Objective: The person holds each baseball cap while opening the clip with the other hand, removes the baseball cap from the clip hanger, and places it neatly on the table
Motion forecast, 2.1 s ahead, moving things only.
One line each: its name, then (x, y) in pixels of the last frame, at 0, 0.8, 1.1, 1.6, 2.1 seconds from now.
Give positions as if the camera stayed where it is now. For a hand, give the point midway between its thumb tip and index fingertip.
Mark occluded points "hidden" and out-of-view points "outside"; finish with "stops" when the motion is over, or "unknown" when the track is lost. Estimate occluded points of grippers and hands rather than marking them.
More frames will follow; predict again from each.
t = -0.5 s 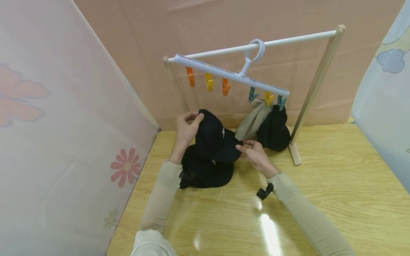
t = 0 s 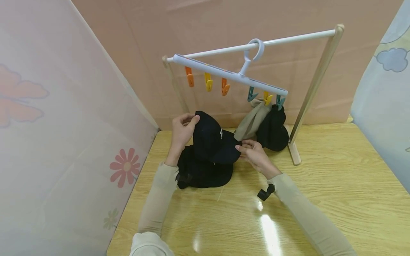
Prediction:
black baseball cap with white logo: (213, 139) (214, 144) (214, 146) (215, 149) (216, 152)
left hand: (201, 116) (200, 123) (200, 125) (200, 129) (200, 133)
right hand: (243, 143) (243, 148) (242, 151) (242, 153) (244, 155)

